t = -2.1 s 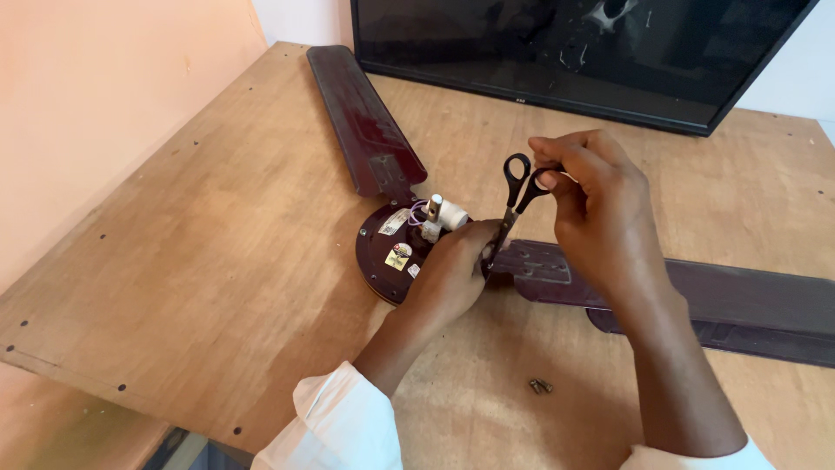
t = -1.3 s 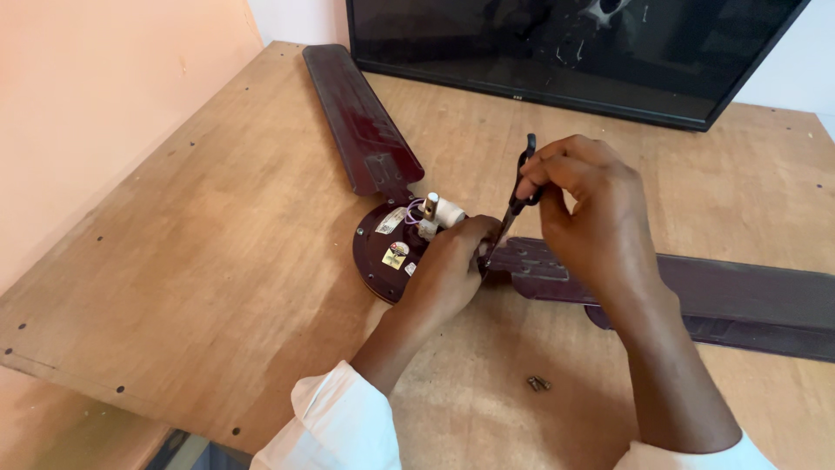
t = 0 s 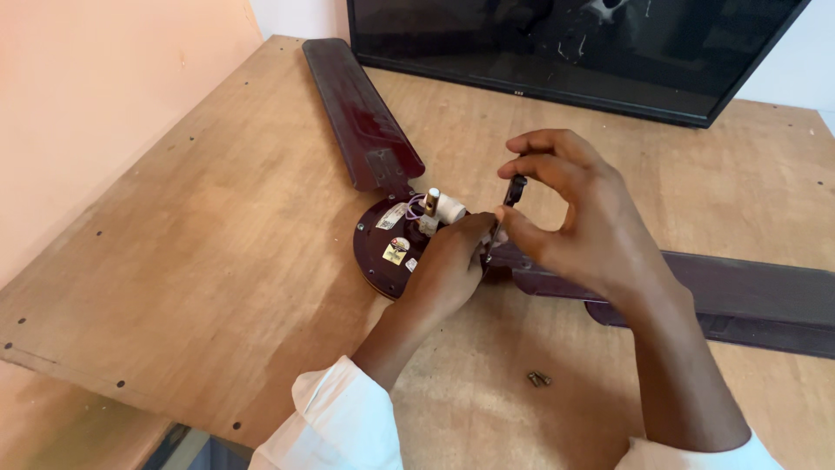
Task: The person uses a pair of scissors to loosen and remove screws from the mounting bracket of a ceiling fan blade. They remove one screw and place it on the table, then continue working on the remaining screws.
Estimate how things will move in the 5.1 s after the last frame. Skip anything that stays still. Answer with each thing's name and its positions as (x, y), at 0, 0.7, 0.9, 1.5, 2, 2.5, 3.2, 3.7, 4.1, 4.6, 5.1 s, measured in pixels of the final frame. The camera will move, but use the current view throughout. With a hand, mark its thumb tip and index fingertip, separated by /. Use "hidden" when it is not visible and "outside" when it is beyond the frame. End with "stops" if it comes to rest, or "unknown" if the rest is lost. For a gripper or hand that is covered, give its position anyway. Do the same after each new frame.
right hand: (513, 213)/(510, 178) (561, 166)/(530, 160) (554, 171)/(524, 170) (534, 169)/(521, 144) (556, 177)/(524, 167) (542, 173)/(519, 151) (548, 172)/(522, 168) (555, 167)/(538, 130) (550, 186)/(523, 166) (564, 171)/(532, 153) (526, 186)/(529, 165)

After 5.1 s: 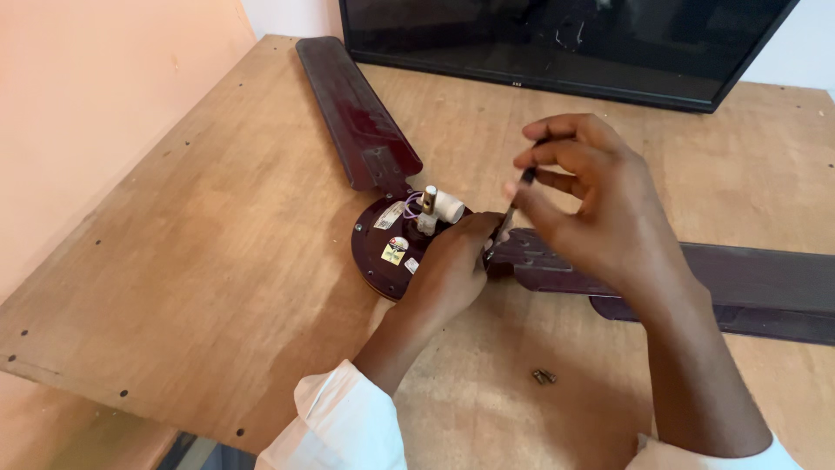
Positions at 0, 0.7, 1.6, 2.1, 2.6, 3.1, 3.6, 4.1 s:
black-handled scissors: (517, 196) (524, 201) (547, 217) (569, 205) (615, 189) (571, 206) (558, 210) (548, 181)
left hand: (477, 253)/(504, 224) (476, 254)/(502, 226) (484, 263)/(502, 237) (500, 256)/(497, 235) (545, 323)/(558, 316) (548, 379)/(559, 381) (543, 383)/(557, 386) (491, 258)/(511, 235)
right hand: (518, 184)/(521, 163) (568, 171)/(544, 170) (587, 201)/(560, 193) (625, 187)/(609, 176) (674, 167)/(664, 156) (617, 188)/(604, 174) (600, 198)/(582, 184) (575, 167)/(573, 137)

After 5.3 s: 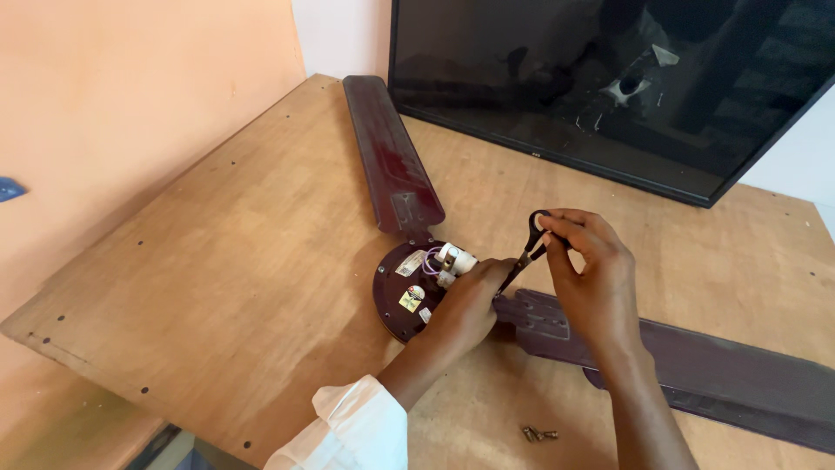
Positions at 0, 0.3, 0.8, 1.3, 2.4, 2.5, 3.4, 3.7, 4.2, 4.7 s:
right hand: (552, 237)/(544, 215) (550, 238)/(542, 216) (547, 238)/(540, 216) (548, 237)/(544, 217) (555, 248)/(535, 231) (560, 250)/(536, 233) (543, 240)/(542, 217) stops

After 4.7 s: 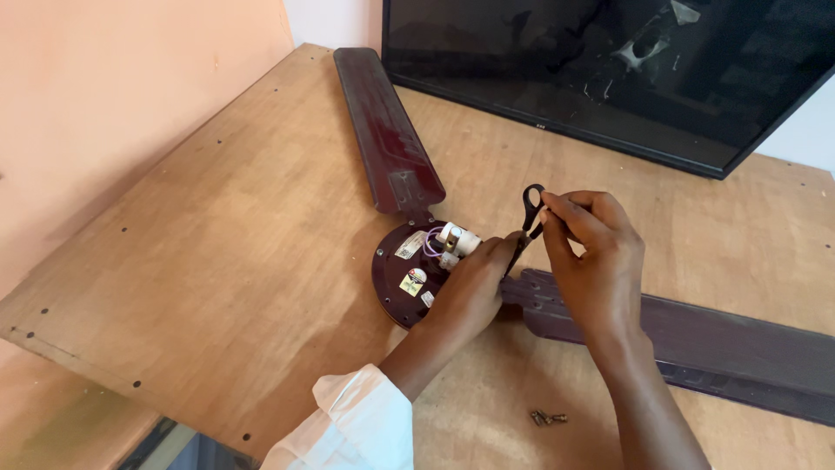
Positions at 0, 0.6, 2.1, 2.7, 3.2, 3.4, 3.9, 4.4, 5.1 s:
black-handled scissors: (528, 227) (520, 232) (531, 227) (525, 236) (531, 228) (533, 225) (533, 224) (536, 231) (536, 249)
left hand: (490, 278)/(520, 233) (500, 271)/(518, 238) (499, 268)/(521, 238) (497, 270)/(521, 239) (514, 265)/(522, 244) (516, 263)/(522, 238) (515, 263)/(518, 237) (498, 273)/(524, 245) (492, 283)/(521, 250)
right hand: (548, 213)/(545, 191) (546, 214)/(547, 195) (548, 213)/(547, 194) (559, 213)/(555, 190) (546, 218)/(549, 194) (549, 213)/(555, 194) (548, 209)/(553, 191) (557, 223)/(558, 209) (567, 231)/(558, 226)

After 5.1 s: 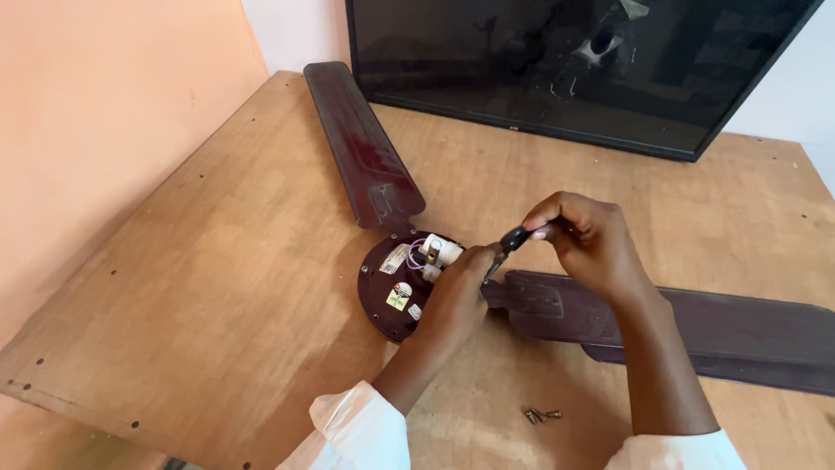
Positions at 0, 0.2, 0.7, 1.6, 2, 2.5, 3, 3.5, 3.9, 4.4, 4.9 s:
black-handled scissors: (510, 245) (497, 252) (505, 231) (503, 222) (506, 221) (509, 240) (504, 239) (502, 234) (502, 234) stops
right hand: (538, 225)/(528, 221) (530, 239)/(512, 234) (530, 212)/(520, 197) (531, 233)/(493, 222) (510, 224)/(501, 189) (545, 239)/(503, 227) (527, 246)/(498, 218) (510, 225)/(508, 199) (517, 223)/(505, 196) (521, 218)/(513, 192) (519, 219)/(515, 198)

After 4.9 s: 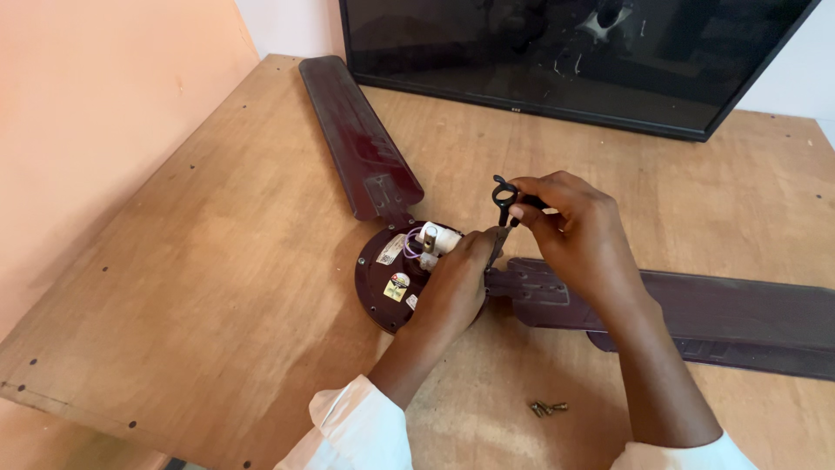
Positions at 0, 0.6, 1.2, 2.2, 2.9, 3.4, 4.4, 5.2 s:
right hand: (518, 207)/(514, 185) (515, 209)/(509, 185) (515, 208)/(508, 184) (518, 204)/(507, 182) (506, 198)/(526, 188) (522, 207)/(514, 178) (560, 213)/(516, 196) (552, 202)/(523, 195)

